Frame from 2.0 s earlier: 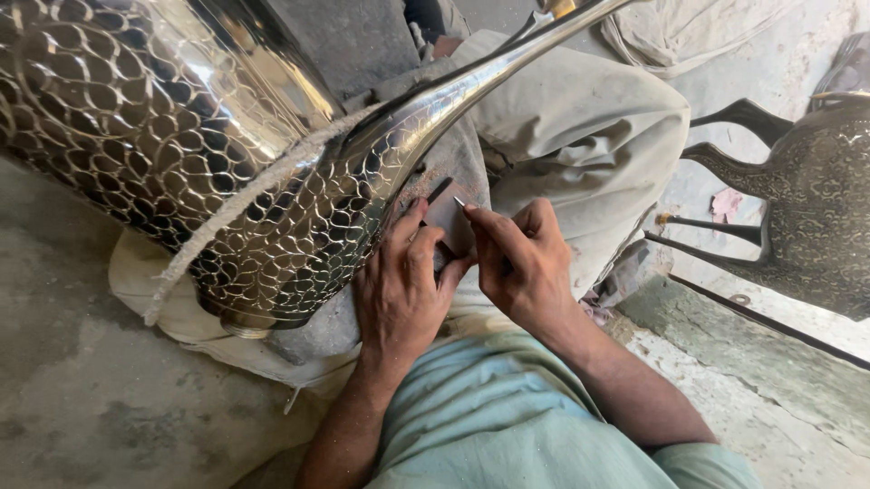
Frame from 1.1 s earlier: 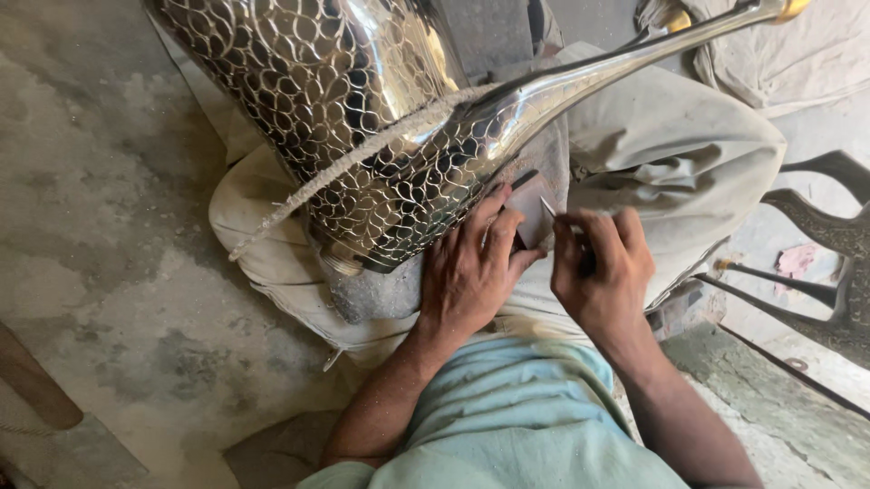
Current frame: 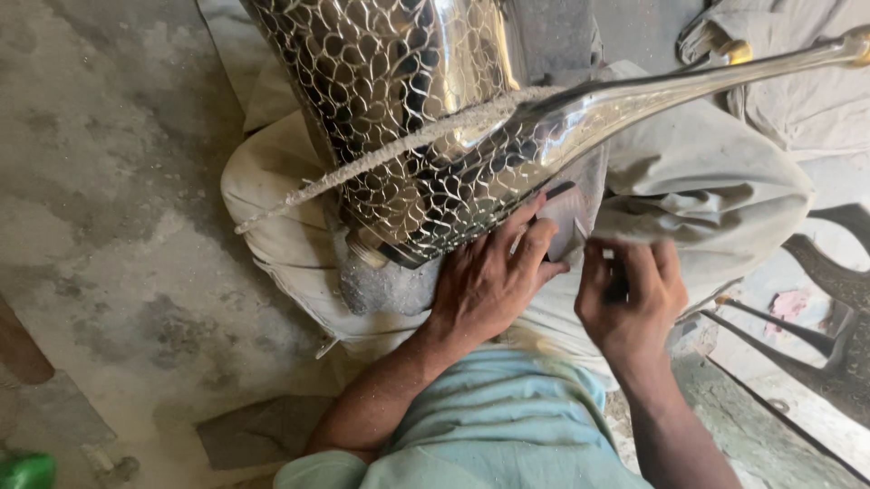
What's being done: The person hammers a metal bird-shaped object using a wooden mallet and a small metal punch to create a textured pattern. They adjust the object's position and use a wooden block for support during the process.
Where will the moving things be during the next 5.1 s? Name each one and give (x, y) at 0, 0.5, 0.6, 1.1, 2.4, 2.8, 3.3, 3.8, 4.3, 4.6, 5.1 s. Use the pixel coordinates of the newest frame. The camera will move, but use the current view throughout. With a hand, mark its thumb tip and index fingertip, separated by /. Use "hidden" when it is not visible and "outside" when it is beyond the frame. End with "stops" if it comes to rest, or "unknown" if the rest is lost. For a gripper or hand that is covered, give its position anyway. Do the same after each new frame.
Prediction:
engraved shiny metal animal figure: (394, 75) (394, 75) (394, 75) (394, 75) (397, 11) outside (401, 27) (413, 28) (404, 21) stops
small metal punch: (583, 234) (583, 214) (586, 235) (623, 242) hidden hidden hidden hidden hidden hidden (668, 351)
small flat sharpening stone: (561, 221) (563, 221) (565, 220) (486, 283) hidden hidden hidden hidden hidden hidden hidden
long flat wooden support stick: hidden hidden hidden hidden (687, 272) (715, 257) (670, 320) (766, 276) outside (778, 299) (565, 313)
left hand: (563, 272)/(545, 226) (564, 271)/(548, 221) (564, 270)/(548, 220) (506, 321)/(472, 299) (375, 243)/(316, 213) (387, 237)/(351, 210) (404, 252)/(385, 238) (422, 255)/(402, 242) (416, 252)/(394, 240) (409, 253)/(388, 238) (407, 257)/(388, 241)
right hand: (596, 249)/(600, 247) (597, 239)/(602, 238) (598, 251)/(602, 245) (610, 262)/(637, 236) (657, 271)/(673, 262) (681, 266)/(689, 270) (689, 387)/(708, 351) (624, 245)/(628, 240) (801, 289)/(790, 277) (804, 403)/(805, 355) (644, 372)/(651, 313)

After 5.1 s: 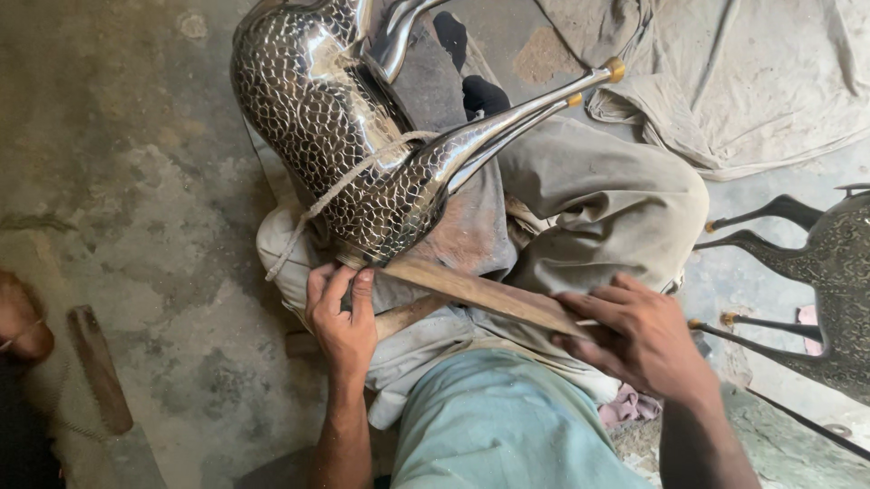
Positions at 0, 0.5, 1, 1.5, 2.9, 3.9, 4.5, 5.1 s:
small metal punch: (587, 323) (496, 320) (420, 317) (439, 339) hidden (335, 349) (319, 272) (444, 189)
long flat wooden support stick: (483, 293) (402, 261) (409, 265) (409, 265) (405, 245) (408, 254) stops
thick wooden mallet block: (404, 316) (404, 316) (393, 318) (405, 358) (402, 305) (410, 316) (617, 241) (613, 185)
off-white rope strap: (340, 183) (340, 183) (360, 184) (403, 173) stops
left hand: (369, 272)/(357, 264) (347, 282)/(341, 275) (274, 265)/(259, 256) (268, 302)/(252, 280) (374, 278)/(359, 275) (326, 364)/(323, 346) (343, 273)/(318, 258) (432, 219)/(438, 174)
right hand: (572, 345)/(568, 295) (493, 312)/(499, 276) (406, 316)/(403, 287) (450, 353)/(410, 313) (480, 282)/(484, 257) (442, 308)/(420, 275) (578, 311)/(583, 267) (582, 218)/(617, 210)

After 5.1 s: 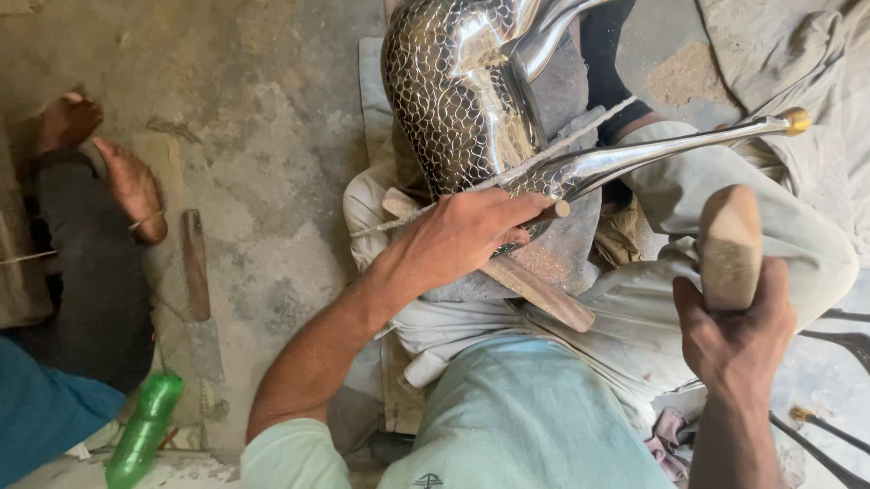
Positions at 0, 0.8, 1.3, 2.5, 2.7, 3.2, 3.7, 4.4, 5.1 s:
small metal punch: (546, 215) (556, 221) (556, 222) (561, 223) (562, 226) (553, 216) (555, 210) (549, 209) (512, 185)
thick wooden mallet block: (731, 258) (784, 239) (786, 250) (677, 252) (676, 250) (683, 257) (768, 265) (675, 235) (670, 171)
left hand: (525, 240)/(545, 200) (520, 235)/(548, 205) (519, 237)/(547, 207) (520, 237)/(549, 213) (522, 240)/(549, 215) (531, 237)/(556, 202) (525, 239)/(545, 202) (524, 233)/(546, 196) (515, 219)/(517, 174)
right hand: (682, 278)/(726, 282) (684, 276)/(709, 244) (680, 279)/(704, 252) (675, 284)/(698, 255) (685, 287)/(710, 258) (692, 298)/(722, 273) (689, 272)/(733, 235) (684, 269)/(713, 234) (716, 247)/(741, 147)

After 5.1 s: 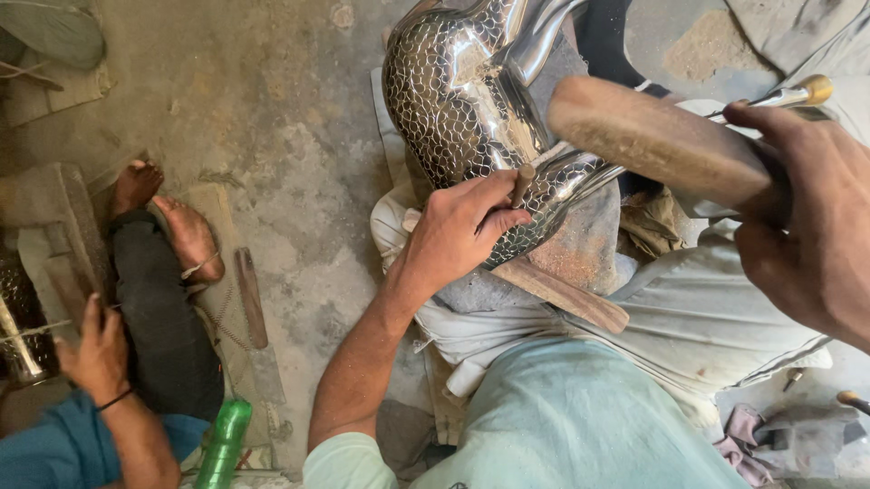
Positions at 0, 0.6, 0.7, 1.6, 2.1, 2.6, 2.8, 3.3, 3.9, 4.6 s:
small metal punch: (522, 186) (520, 192) (524, 186) (526, 192) (531, 194) (538, 194) (540, 195) stops
thick wooden mallet block: (680, 149) (646, 159) (702, 99) (654, 157) (666, 150) (768, 124) (732, 145) (781, 128) (709, 175) (737, 197)
left hand: (530, 219)/(525, 175) (530, 219)/(523, 176) (530, 219)/(523, 177) (527, 223)/(527, 182) (529, 224)/(535, 188) (528, 223)/(535, 185) (527, 226)/(537, 187) (527, 223)/(541, 183) stops
right hand: (746, 221)/(753, 114) (750, 207)/(727, 111) (747, 201)/(735, 99) (735, 202)/(728, 118) (732, 205)/(718, 132) (722, 206)/(725, 139) (725, 206)/(723, 147) (704, 218)/(725, 152) (728, 230)/(715, 173) (733, 249)/(742, 186)

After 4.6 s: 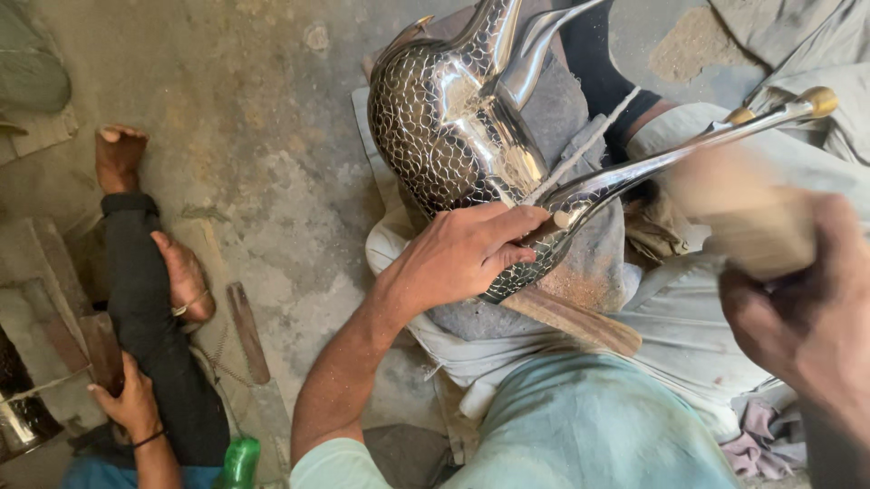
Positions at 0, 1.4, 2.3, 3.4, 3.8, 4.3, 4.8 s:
small metal punch: (551, 224) (498, 246) (505, 246) (518, 249) (520, 252) (526, 249) (531, 247)
thick wooden mallet block: (748, 215) (730, 183) (721, 141) (657, 189) (650, 204) (761, 154) (746, 176)
left hand: (532, 256)/(548, 214) (515, 265)/(501, 236) (518, 266)/(505, 235) (521, 270)/(515, 234) (523, 271)/(520, 238) stops
right hand: (747, 267)/(753, 204) (754, 237)/(777, 184) (702, 232)/(689, 165) (701, 235)/(704, 163) (699, 251)/(707, 174) (716, 251)/(714, 190) (716, 251)/(720, 188)

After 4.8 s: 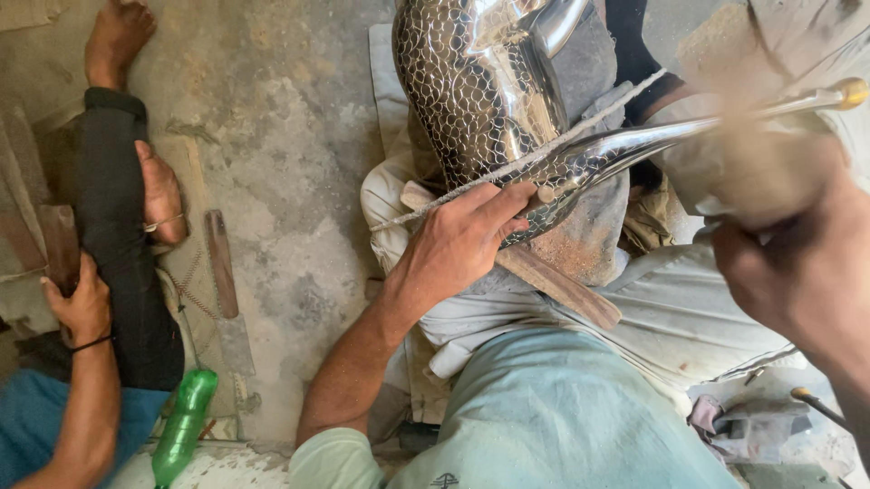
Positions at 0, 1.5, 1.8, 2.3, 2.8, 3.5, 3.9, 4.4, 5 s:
small metal punch: (538, 200) (513, 192) (509, 192) (513, 191) (515, 194) (525, 192) (527, 192) (525, 196) (529, 183)
thick wooden mallet block: (768, 149) (741, 149) (672, 149) (728, 110) (648, 164) (738, 130) (715, 150) (657, 203) (730, 181)
left hand: (522, 223)/(533, 186) (516, 218)/(514, 177) (515, 219)/(512, 182) (515, 218)/(515, 179) (515, 220)/(519, 183) (518, 222)/(524, 182) (518, 221)/(527, 179) (517, 222)/(529, 181) (521, 214)/(528, 171)
right hand: (720, 225)/(740, 159) (740, 197)/(766, 140) (729, 193)/(737, 112) (716, 194)/(718, 119) (720, 198)/(726, 119) (721, 203)/(723, 132) (734, 208)/(747, 140) (741, 241)/(741, 180) (754, 227)/(771, 172)

